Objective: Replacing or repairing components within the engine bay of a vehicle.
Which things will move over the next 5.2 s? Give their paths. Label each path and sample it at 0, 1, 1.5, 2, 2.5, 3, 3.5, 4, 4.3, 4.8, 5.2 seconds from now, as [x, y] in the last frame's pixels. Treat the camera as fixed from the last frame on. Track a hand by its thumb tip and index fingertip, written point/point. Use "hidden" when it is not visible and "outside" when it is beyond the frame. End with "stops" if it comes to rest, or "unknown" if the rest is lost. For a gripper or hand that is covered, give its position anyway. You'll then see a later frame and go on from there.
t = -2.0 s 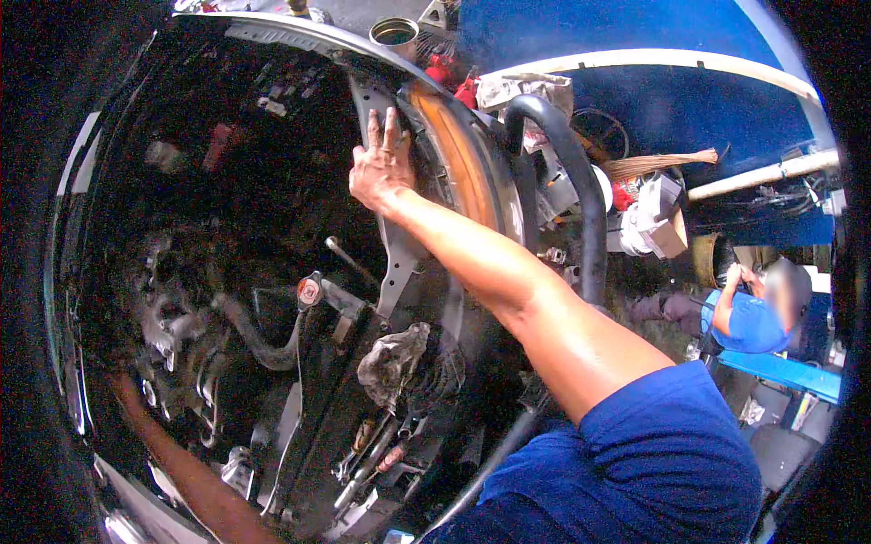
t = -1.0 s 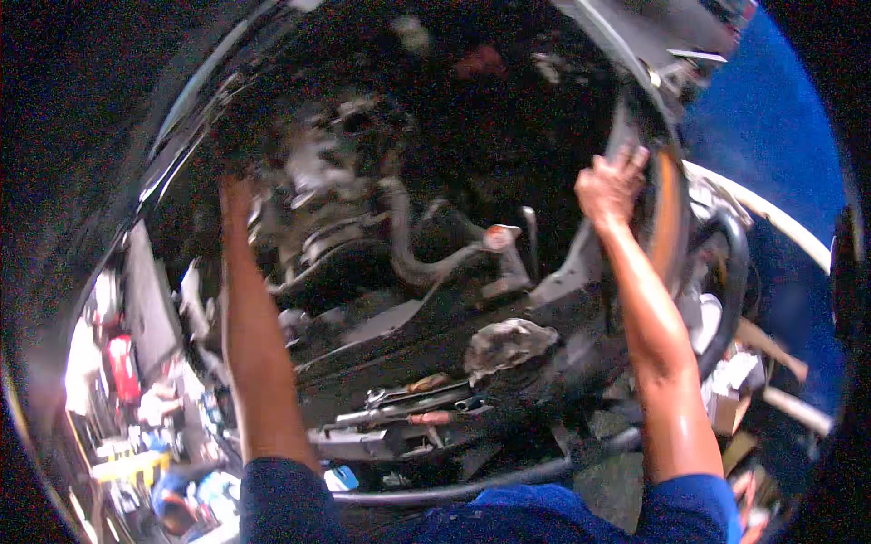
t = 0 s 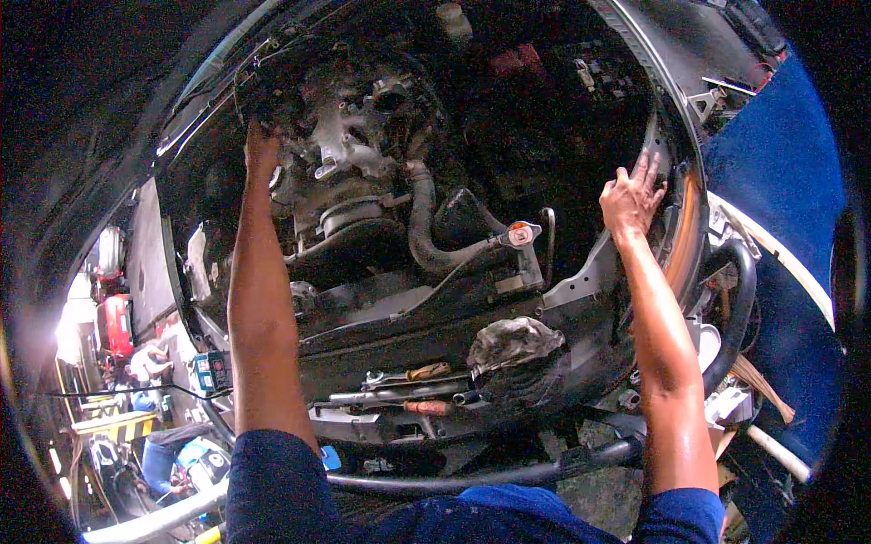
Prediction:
small chrome socket: hidden hidden hidden hidden hidden hidden hidden [295, 137] [264, 118] [462, 78] [512, 114]
left hand: [282, 125]/[269, 125] [278, 127]/[258, 127] [278, 121]/[252, 119] [282, 116]/[256, 112] [278, 118]/[250, 120] [281, 115]/[252, 114] [293, 131]/[279, 117] [305, 145]/[289, 140] [274, 135]/[266, 140] [469, 96]/[453, 98] [520, 126]/[510, 126]

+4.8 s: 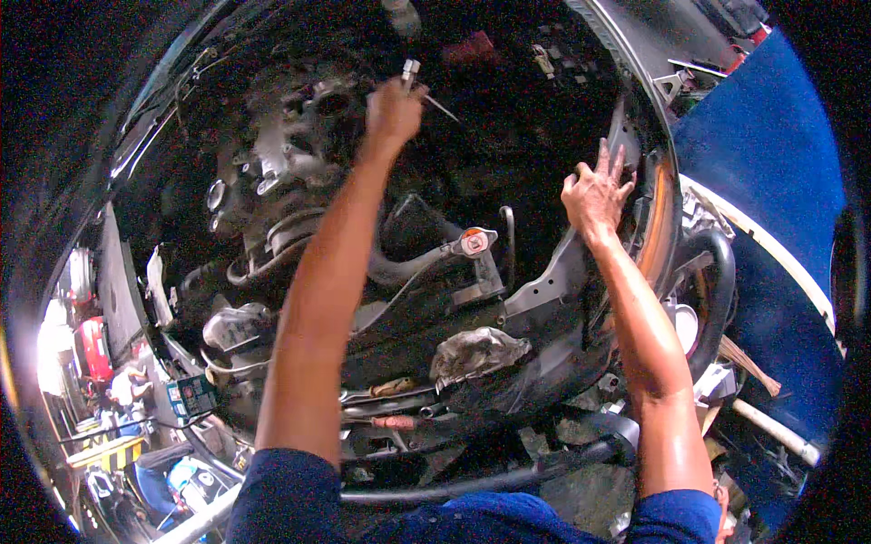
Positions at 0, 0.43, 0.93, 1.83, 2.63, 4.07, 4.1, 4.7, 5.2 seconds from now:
small chrome socket: [410, 72] [467, 106] [372, 97] [227, 110] hidden [210, 106] [211, 105] hidden hidden
left hand: [417, 91]/[400, 95] [475, 118]/[465, 119] [242, 110]/[230, 112] [240, 110]/[218, 104] [238, 101]/[220, 93] [226, 100]/[209, 107] [226, 100]/[208, 108] [229, 99]/[211, 105] [226, 108]/[214, 106]

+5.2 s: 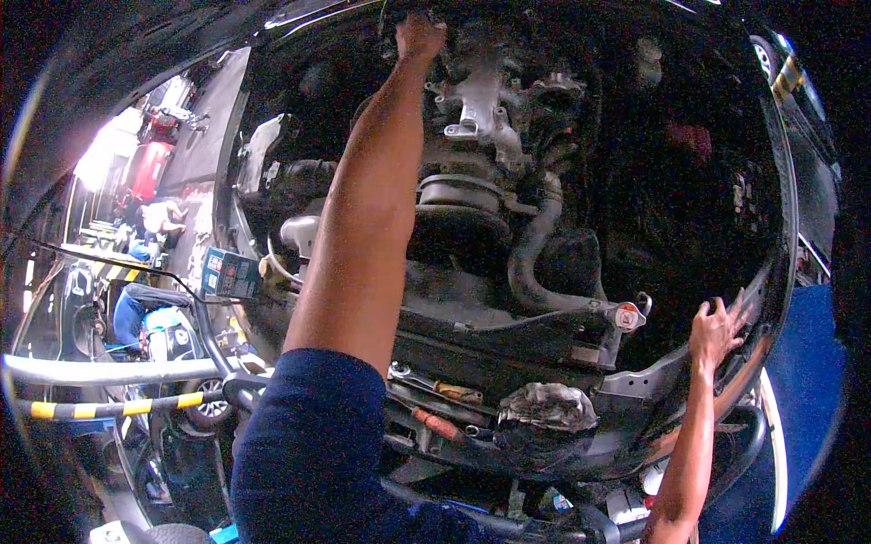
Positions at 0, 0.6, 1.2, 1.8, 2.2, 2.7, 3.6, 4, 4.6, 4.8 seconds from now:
small chrome socket: hidden hidden hidden hidden [434, 22] [422, 16] [648, 184] [604, 100] [387, 84] [365, 246]
left hand: [432, 31]/[419, 21] [425, 25]/[427, 18] [426, 17]/[425, 14] [431, 21]/[426, 19] [437, 32]/[421, 28] [428, 34]/[414, 29] [650, 195]/[638, 187] [607, 115]/[588, 100] [400, 90]/[386, 85] [354, 259]/[344, 246]

